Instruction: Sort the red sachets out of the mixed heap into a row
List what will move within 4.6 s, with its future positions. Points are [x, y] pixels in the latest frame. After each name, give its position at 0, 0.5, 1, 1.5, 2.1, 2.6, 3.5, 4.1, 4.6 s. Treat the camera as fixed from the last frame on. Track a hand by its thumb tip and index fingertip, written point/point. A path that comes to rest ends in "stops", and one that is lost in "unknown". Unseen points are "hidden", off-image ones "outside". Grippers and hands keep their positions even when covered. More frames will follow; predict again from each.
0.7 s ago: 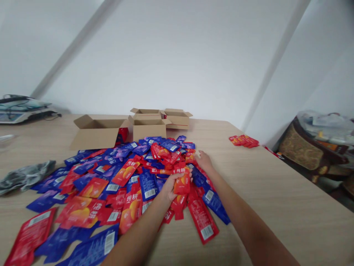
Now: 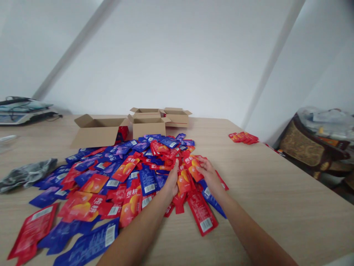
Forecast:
red sachet: [183, 180] [184, 186] [180, 193] [183, 190] [184, 193] [187, 181] [189, 185] [192, 194] [195, 200]
red sachet: [194, 167] [192, 184] [190, 186] [190, 185] [190, 183] [186, 173] [190, 172] hidden hidden
red sachet: hidden [207, 168] [207, 168] [207, 168] [207, 168] [207, 167] [195, 180] [205, 194] [205, 192]
left hand: [182, 161]/[187, 163] [194, 167]/[194, 160] [192, 163]/[194, 164] [192, 162]/[194, 165] [187, 160]/[188, 157] [188, 167]/[194, 167] [192, 166]/[196, 170] [203, 189]/[206, 184] [207, 194]/[210, 190]
right hand: [197, 165]/[198, 159] [192, 181]/[193, 168] [189, 184]/[186, 176] [189, 183]/[186, 179] [186, 186]/[185, 184] [208, 168]/[207, 176] [196, 182]/[192, 180] [201, 174]/[202, 169] [208, 168]/[205, 181]

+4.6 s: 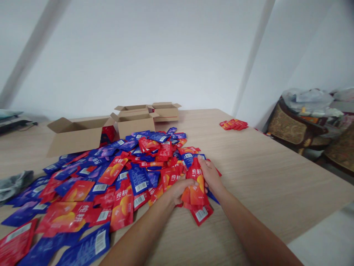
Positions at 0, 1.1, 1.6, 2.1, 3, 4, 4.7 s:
red sachet: [196, 183] [177, 165] [188, 177] hidden hidden hidden hidden
red sachet: [216, 170] [215, 160] [223, 226] [205, 175] [184, 173] [181, 174] [193, 213]
red sachet: [201, 210] [201, 210] [202, 235] [199, 189] [200, 194] stops
blue sachet: [212, 195] [212, 195] [212, 195] [219, 161] stops
left hand: [198, 185]/[202, 180] [178, 163]/[175, 158] [199, 245]/[203, 203] [194, 184]/[194, 166] [194, 181]/[190, 186] [181, 170]/[182, 167] [201, 194]/[203, 193]
right hand: [198, 159]/[196, 172] [214, 158]/[220, 148] [216, 217]/[204, 199] [201, 170]/[196, 162] [193, 172]/[191, 167] [190, 175]/[188, 182] [209, 160]/[215, 153]

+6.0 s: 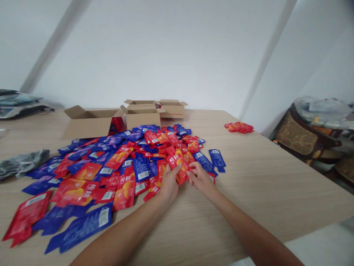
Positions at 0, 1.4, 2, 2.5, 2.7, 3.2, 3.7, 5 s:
red sachet: [181, 174] hidden hidden hidden hidden [195, 196] [190, 195] [190, 195]
red sachet: [208, 177] [203, 178] [207, 174] [184, 181] [194, 169] [199, 160] [179, 167] [209, 170]
red sachet: [178, 166] [188, 179] [186, 178] [181, 175] [183, 177] [201, 199] [199, 201] [199, 201]
left hand: [182, 163]/[179, 158] [188, 171]/[188, 168] [187, 173]/[184, 168] [181, 166]/[186, 165] [184, 168]/[185, 165] [204, 193]/[198, 173] [181, 159]/[182, 159] [193, 175]/[187, 183]
right hand: [187, 171]/[189, 168] [202, 174]/[203, 169] [207, 169]/[207, 168] [190, 182]/[184, 176] [198, 170]/[194, 168] [210, 160]/[207, 158] [191, 173]/[190, 168] [207, 163]/[205, 167]

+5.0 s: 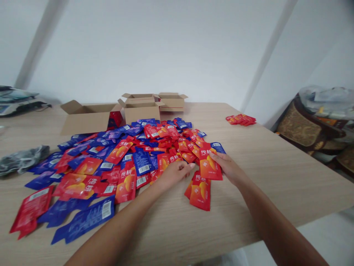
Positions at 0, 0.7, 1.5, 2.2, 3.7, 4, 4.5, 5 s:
red sachet: [210, 163] [207, 190] [221, 206] [222, 200] [223, 211] stops
red sachet: hidden [168, 171] [200, 163] [203, 191] [199, 202] stops
red sachet: hidden hidden hidden hidden [192, 163] [196, 164] [220, 180] [215, 190]
left hand: [194, 168]/[187, 176] [179, 159]/[181, 154] [201, 172]/[198, 166] [200, 188]/[197, 173] [205, 177]/[202, 184] [205, 182]/[202, 186] [195, 169]/[190, 188] [194, 170]/[190, 185]
right hand: [208, 156]/[206, 160] [208, 173]/[212, 181] [205, 166]/[202, 171] [229, 194]/[233, 204] [203, 169]/[201, 178] [204, 175]/[206, 187] [227, 183]/[235, 202] [199, 160]/[203, 159]

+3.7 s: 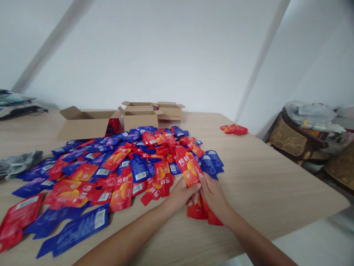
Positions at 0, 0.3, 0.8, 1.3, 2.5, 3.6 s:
red sachet: [189, 168] [193, 170] [214, 186] [210, 196] stops
red sachet: hidden hidden [187, 158] [189, 159] [197, 175] [197, 191]
left hand: [201, 183]/[198, 190] [201, 188]/[198, 192] [192, 176]/[187, 195] [191, 177]/[186, 192] [203, 186]/[191, 195] [188, 171]/[183, 185]
right hand: [199, 176]/[197, 185] [200, 181]/[202, 194] [222, 189]/[230, 209] [195, 167]/[199, 166] [205, 185]/[210, 200] [201, 154]/[198, 156]

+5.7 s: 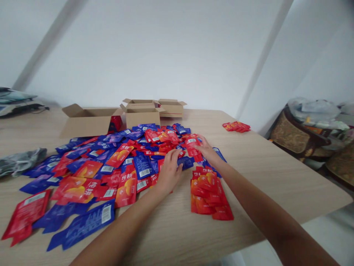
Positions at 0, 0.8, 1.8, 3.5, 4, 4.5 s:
stack of red sachets: [210, 194] [210, 194] [211, 193] [199, 173] [200, 172] [202, 177]
left hand: [182, 164]/[184, 153] [209, 178]/[205, 180] [215, 186]/[212, 178] [191, 187]/[193, 165] [196, 193]/[193, 162] [200, 186]/[202, 164]

